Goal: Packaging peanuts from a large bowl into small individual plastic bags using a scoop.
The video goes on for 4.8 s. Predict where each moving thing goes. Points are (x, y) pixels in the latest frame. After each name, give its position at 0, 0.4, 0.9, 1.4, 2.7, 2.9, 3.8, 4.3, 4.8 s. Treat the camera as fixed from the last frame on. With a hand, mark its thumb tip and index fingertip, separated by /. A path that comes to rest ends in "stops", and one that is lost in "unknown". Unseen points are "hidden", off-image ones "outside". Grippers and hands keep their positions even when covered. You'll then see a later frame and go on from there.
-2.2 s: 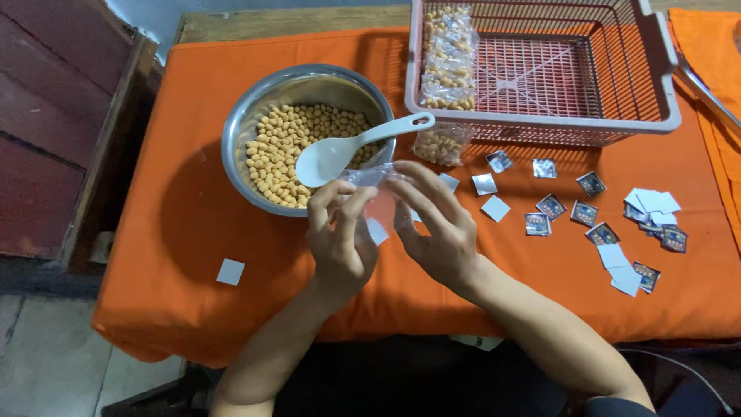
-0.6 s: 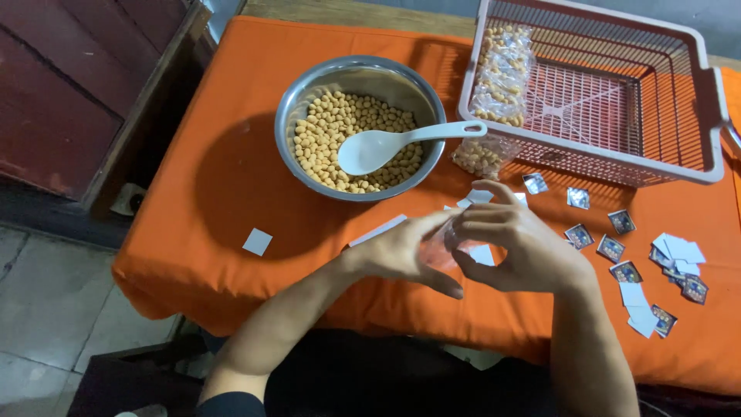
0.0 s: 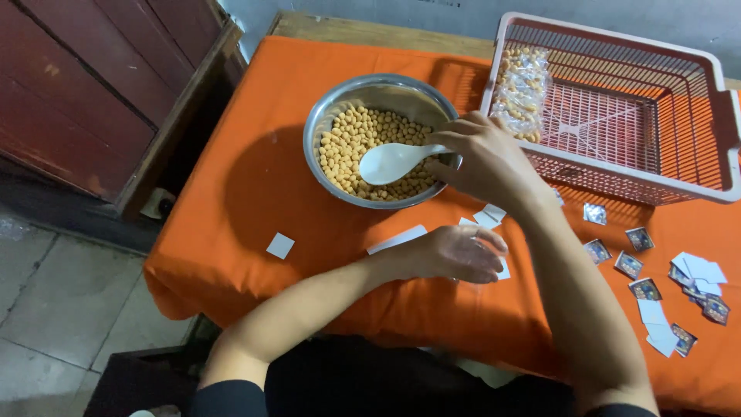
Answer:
white plastic scoop: (408, 158) (395, 149) (417, 138) (479, 150) (415, 164) (428, 153) (496, 167) (437, 131) (430, 157)
small clear plastic bag: (475, 253) (478, 276) (478, 245) (466, 205) (465, 230) (467, 231) (466, 217) (466, 230) (466, 242)
left hand: (483, 280)/(503, 251) (488, 310)/(509, 283) (486, 255)/(507, 241) (485, 223)/(488, 202) (485, 246)/(493, 225) (485, 248)/(492, 225) (483, 223)/(486, 218) (481, 241)/(493, 227) (478, 263)/(494, 243)
right hand: (426, 165)/(430, 143) (413, 156)/(412, 147) (441, 144)/(432, 130) (511, 146)/(503, 130) (426, 158)/(427, 154) (441, 145)/(446, 141) (528, 164)/(526, 149) (451, 115)/(452, 125) (448, 145)/(450, 140)

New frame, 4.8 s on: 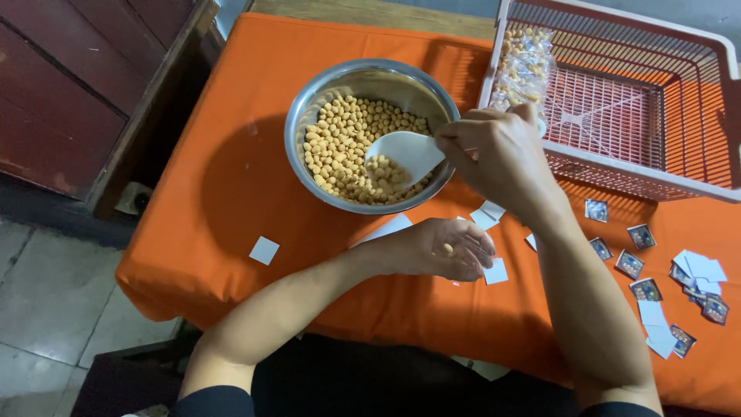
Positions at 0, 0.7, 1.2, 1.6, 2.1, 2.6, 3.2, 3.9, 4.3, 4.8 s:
white plastic scoop: (421, 153) (463, 125) (477, 128) (476, 131) (493, 167) (415, 169) (458, 134) (491, 152) (483, 157) (417, 171)
small clear plastic bag: (461, 251) (459, 243) (461, 238) (462, 239) (462, 225) (463, 247) (465, 248) (457, 224) (455, 222) (458, 244)
left hand: (474, 276)/(491, 252) (484, 262)/(494, 234) (485, 252)/(488, 237) (486, 253)/(488, 235) (480, 240)/(482, 219) (488, 265)/(494, 241) (489, 269)/(495, 244) (481, 234)/(478, 220) (477, 234)/(478, 213) (484, 265)/(487, 243)
right hand: (442, 145)/(443, 138) (493, 126)/(489, 114) (504, 122)/(502, 118) (499, 124)/(500, 116) (510, 157)/(525, 155) (420, 159)/(431, 161) (476, 125)/(477, 117) (522, 156)/(521, 138) (501, 150)/(515, 148) (424, 165)/(428, 163)

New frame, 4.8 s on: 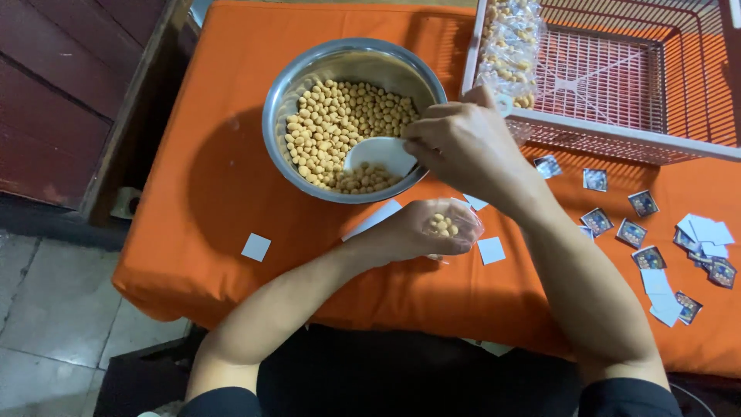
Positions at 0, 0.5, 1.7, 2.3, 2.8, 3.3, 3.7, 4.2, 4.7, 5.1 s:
white plastic scoop: (399, 155) (434, 109) (461, 117) (414, 100) (406, 143) (428, 108) (440, 93) (442, 101) (461, 149) (397, 154)
small clear plastic bag: (448, 228) (449, 229) (442, 208) (442, 212) (450, 236) (452, 238) (454, 239) (451, 227) (443, 206) (439, 205)
left hand: (475, 248)/(479, 224) (476, 250)/(478, 224) (463, 219)/(463, 195) (468, 222)/(464, 203) (471, 260)/(478, 233) (470, 264)/(482, 235) (477, 261)/(480, 245) (478, 247)/(477, 235) (461, 214)/(463, 190) (466, 218)/(468, 180)
right hand: (406, 149)/(411, 145) (449, 101)/(451, 97) (492, 119)/(488, 105) (430, 86)/(425, 89) (423, 134)/(420, 126) (445, 104)/(440, 97) (465, 83)/(457, 86) (470, 92)/(458, 92) (483, 138)/(493, 132) (404, 146)/(415, 147)

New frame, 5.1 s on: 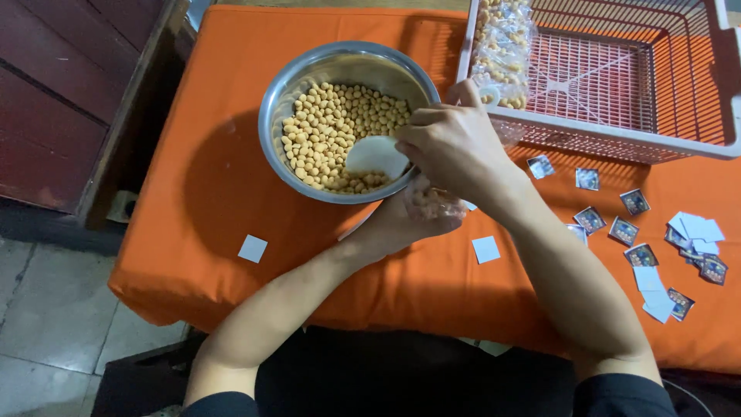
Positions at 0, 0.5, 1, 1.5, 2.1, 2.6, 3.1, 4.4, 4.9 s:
white plastic scoop: (394, 154) (415, 120) (426, 101) (443, 94) (450, 94) (446, 103) (461, 153) (439, 96) (449, 92)
left hand: (462, 216)/(463, 179) (464, 236)/(471, 205) (460, 231)/(473, 199) (464, 231)/(467, 211) (463, 227)/(465, 209) (461, 219)/(466, 192) (457, 213)/(461, 193) (464, 242)/(471, 211) (460, 236)/(472, 206)
right hand: (400, 145)/(411, 147) (443, 125)/(437, 107) (449, 102)/(444, 87) (471, 96)/(463, 87) (478, 96)/(473, 84) (479, 105)/(471, 92) (485, 148)/(494, 141) (462, 93)/(461, 87) (476, 92)/(475, 84)

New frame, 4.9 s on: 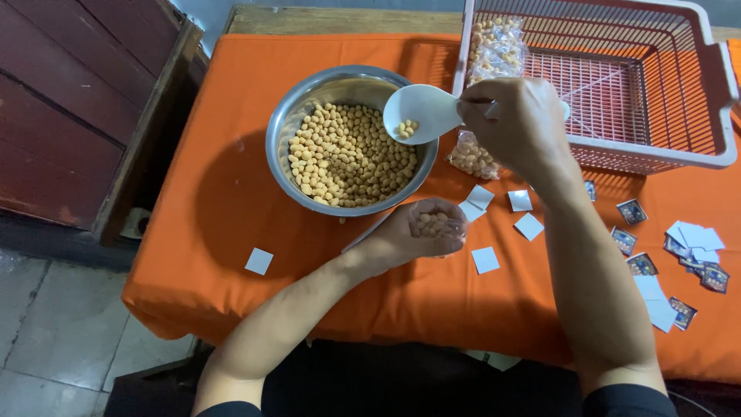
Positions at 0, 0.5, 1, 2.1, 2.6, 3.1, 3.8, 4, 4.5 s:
white plastic scoop: (441, 111) (456, 167) (386, 166) (439, 138) (444, 136) (434, 132) (397, 156) (416, 131) (431, 132)
small clear plastic bag: (437, 226) (432, 218) (436, 230) (430, 220) (427, 213) (437, 224) (440, 235) (437, 239) (433, 228)
left hand: (453, 246)/(465, 218) (450, 228)/(456, 202) (462, 249)/(466, 230) (457, 229)/(456, 215) (452, 226)/(448, 207) (461, 232)/(457, 221) (449, 270)/(457, 220) (441, 274)/(453, 217) (455, 250)/(457, 220)
right hand: (466, 111)/(465, 103) (479, 166)/(484, 151) (398, 162)/(402, 160) (472, 135)/(468, 121) (470, 129)/(487, 124) (451, 128)/(464, 119) (418, 147)/(410, 139) (430, 135)/(431, 119) (458, 132)/(454, 115)

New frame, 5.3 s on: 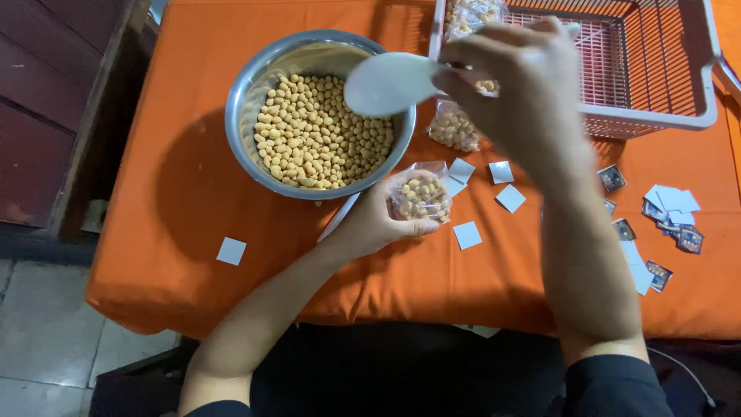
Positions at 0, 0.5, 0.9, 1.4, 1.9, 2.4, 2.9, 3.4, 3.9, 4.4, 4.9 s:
white plastic scoop: (412, 79) (374, 141) (395, 105) (406, 95) (435, 149) (372, 144) (377, 126) (393, 98) (436, 133) (383, 88) (362, 137)
small clear plastic bag: (419, 195) (420, 203) (418, 202) (418, 206) (419, 201) (423, 206) (423, 213) (422, 216) (421, 205) (423, 207) (420, 217)
left hand: (437, 227)/(436, 183) (434, 221)/(441, 192) (434, 219)/(440, 191) (432, 221)/(439, 196) (432, 216)/(425, 166) (433, 212)/(435, 174) (439, 230)/(440, 198) (438, 236)/(441, 201) (432, 218)/(438, 185) (437, 229)/(440, 199) (437, 237)/(440, 200)
right hand: (431, 64)/(442, 63) (387, 117)/(389, 126) (413, 89)/(411, 97) (429, 78)/(428, 92) (453, 140)/(458, 128) (371, 130)/(390, 139) (406, 124)/(393, 107) (419, 98)/(410, 86) (467, 126)/(458, 109) (396, 71)/(406, 78) (376, 126)/(376, 121)

